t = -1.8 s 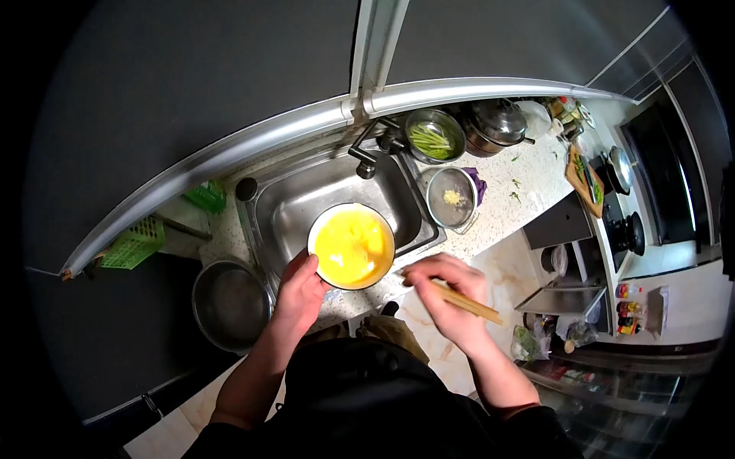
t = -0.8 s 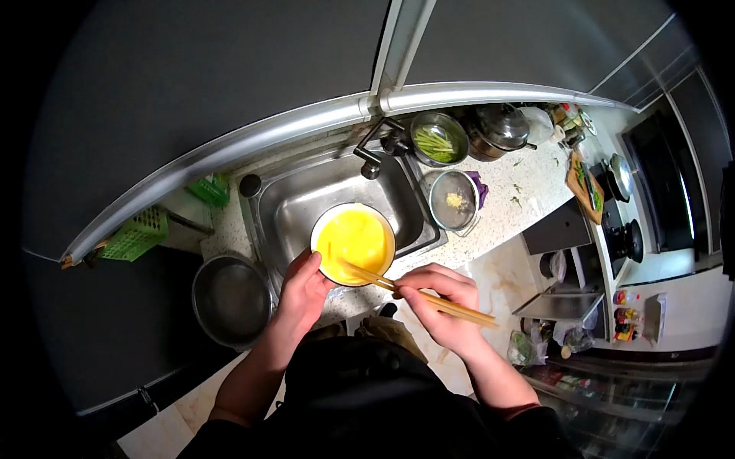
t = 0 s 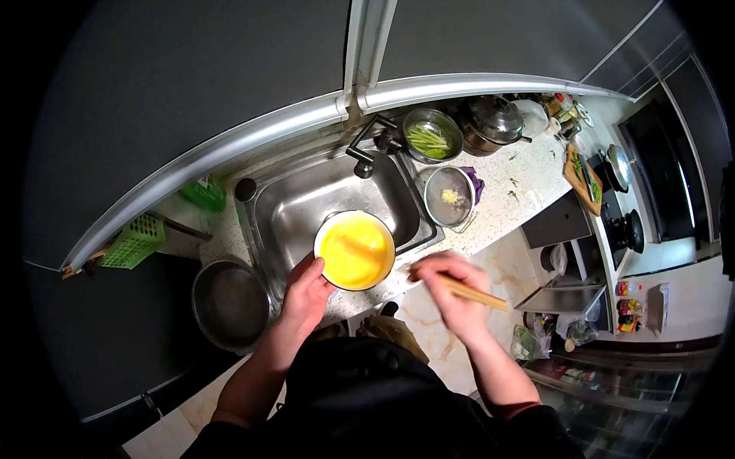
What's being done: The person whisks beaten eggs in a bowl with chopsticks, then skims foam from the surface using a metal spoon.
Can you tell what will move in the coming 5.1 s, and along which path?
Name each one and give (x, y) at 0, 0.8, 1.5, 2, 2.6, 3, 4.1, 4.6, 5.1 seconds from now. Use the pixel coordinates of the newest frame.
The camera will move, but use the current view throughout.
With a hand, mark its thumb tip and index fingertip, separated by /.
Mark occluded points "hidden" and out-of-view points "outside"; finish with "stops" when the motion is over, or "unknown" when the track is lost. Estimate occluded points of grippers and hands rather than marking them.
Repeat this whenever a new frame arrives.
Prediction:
white bowl of beaten eggs: (355, 250) (375, 278) (395, 280) (385, 264) (358, 237) (358, 234) (360, 237) stops
pair of wooden chopsticks: (427, 275) (440, 298) (448, 323) (453, 292) (424, 276) (424, 275) (427, 274) (430, 263) (419, 284)
left hand: (318, 256)/(333, 244) (346, 285)/(354, 269) (363, 282)/(373, 271) (350, 269)/(361, 254) (324, 248)/(337, 234) (323, 244)/(335, 231) (325, 247)/(336, 234) stops
right hand: (422, 272)/(418, 271) (436, 302)/(432, 300) (442, 317)/(440, 315) (449, 292)/(447, 288) (422, 265)/(417, 262) (412, 271)/(407, 266) (413, 269)/(410, 267) (422, 268)/(420, 265) (413, 281)/(409, 276)

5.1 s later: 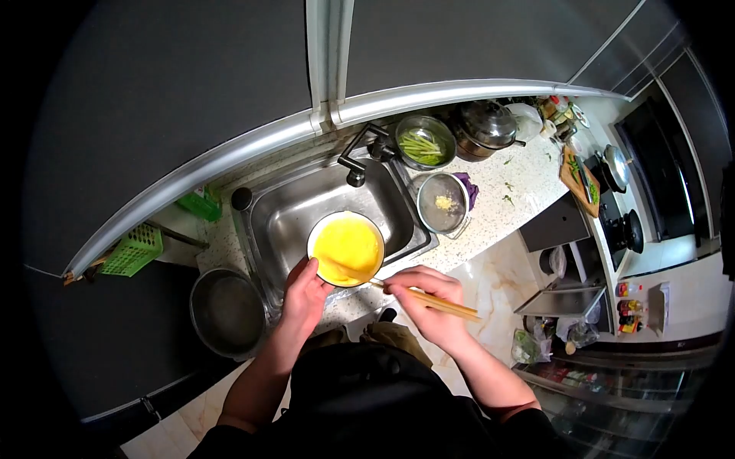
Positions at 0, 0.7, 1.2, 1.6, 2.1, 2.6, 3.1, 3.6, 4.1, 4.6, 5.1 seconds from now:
white bowl of beaten eggs: (346, 249) (347, 247) (346, 243) (360, 244) (407, 266) (422, 277) (411, 278) (366, 248) (351, 250) (345, 247) (342, 242)
pair of wooden chopsticks: (403, 291) (410, 284) (418, 265) (481, 264) (496, 291) (498, 271) (507, 277) (433, 280) (410, 289) (408, 273) (394, 273)
left hand: (313, 260)/(324, 247) (313, 258)/(323, 244) (312, 252)/(323, 239) (314, 250)/(334, 235) (355, 269)/(372, 240) (372, 282)/(387, 250) (360, 287)/(379, 254) (329, 259)/(340, 239) (320, 260)/(329, 245) (314, 256)/(324, 245) (311, 251)/(322, 241)
right hand: (397, 289)/(393, 284) (398, 280)/(395, 276) (414, 264)/(411, 259) (491, 268)/(485, 267) (491, 289)/(493, 278) (545, 249)/(542, 236) (524, 296)/(522, 277) (437, 285)/(435, 275) (402, 285)/(398, 280) (403, 271)/(399, 266) (393, 276)/(389, 265)

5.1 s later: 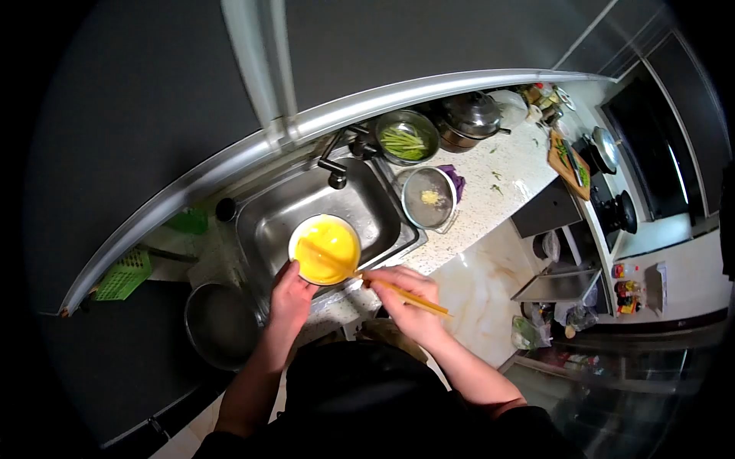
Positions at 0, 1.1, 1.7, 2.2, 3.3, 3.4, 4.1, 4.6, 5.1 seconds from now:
pair of wooden chopsticks: (377, 282) (383, 289) (378, 287) (378, 290) (391, 281) (376, 293) (379, 285) (390, 267) (383, 289)

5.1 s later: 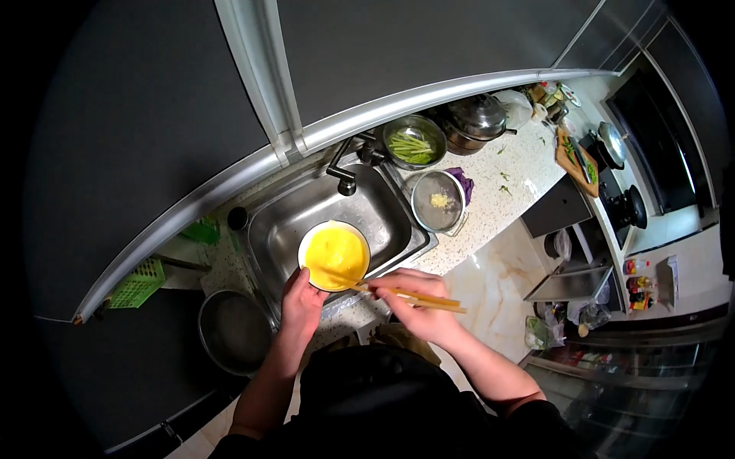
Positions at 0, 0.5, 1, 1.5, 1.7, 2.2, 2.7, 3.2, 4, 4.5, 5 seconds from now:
pair of wooden chopsticks: (393, 293) (407, 282) (405, 270) (407, 270) (409, 266) (401, 269) (400, 291) (410, 272) (403, 277) (410, 260) (408, 259)
right hand: (384, 292)/(376, 285) (396, 278)/(390, 271) (395, 278)/(388, 273) (403, 270)/(396, 265) (398, 275)/(390, 269) (394, 275)/(385, 271) (386, 293)/(377, 285) (393, 280)/(385, 275) (394, 283)/(384, 278) (400, 271)/(391, 263) (402, 270)/(393, 266)

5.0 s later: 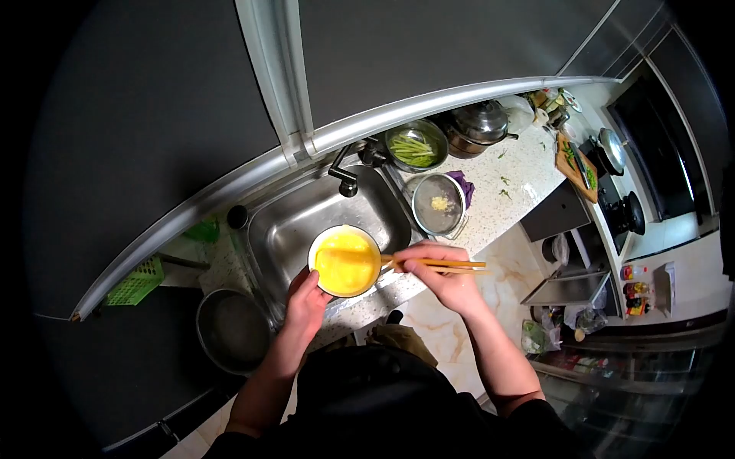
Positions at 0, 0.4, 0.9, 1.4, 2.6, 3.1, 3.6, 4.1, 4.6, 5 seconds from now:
white bowl of beaten eggs: (343, 261) (344, 264) (342, 270) (322, 275) stops
pair of wooden chopsticks: (411, 263) (412, 270) (404, 281) (382, 282) (389, 272) (390, 271) (387, 282) (387, 273) (387, 267) (392, 266)
right hand: (405, 274)/(395, 269) (404, 282)/(394, 277) (401, 283)/(393, 278) (381, 284)/(371, 277) (384, 274)/(377, 269) (385, 275)/(376, 266) (381, 272)/(375, 266) (384, 268)/(376, 261) stops

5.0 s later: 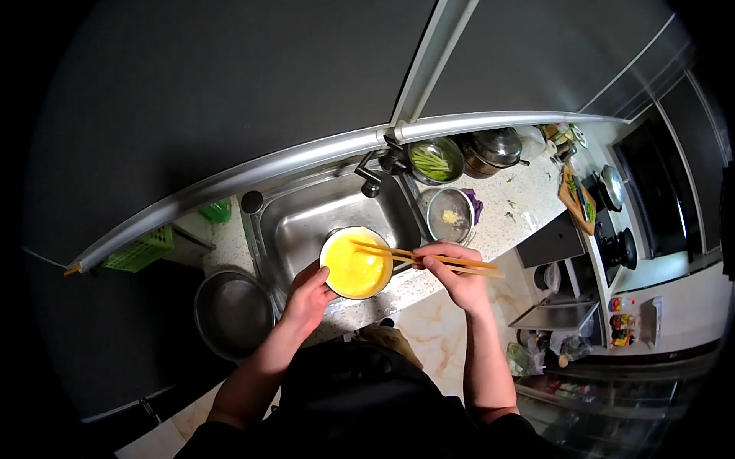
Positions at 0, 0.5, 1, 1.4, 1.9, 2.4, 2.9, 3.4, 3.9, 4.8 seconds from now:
pair of wooden chopsticks: (427, 258) (422, 270) (424, 273) (425, 273) (422, 271) (426, 259) (424, 274) (431, 271) (428, 260) (426, 263)
right hand: (425, 260)/(418, 253) (419, 267)/(411, 262) (422, 268)/(415, 263) (418, 278)/(408, 273) (415, 276)/(408, 270) (428, 260)/(420, 255) (423, 274)/(414, 270) stops

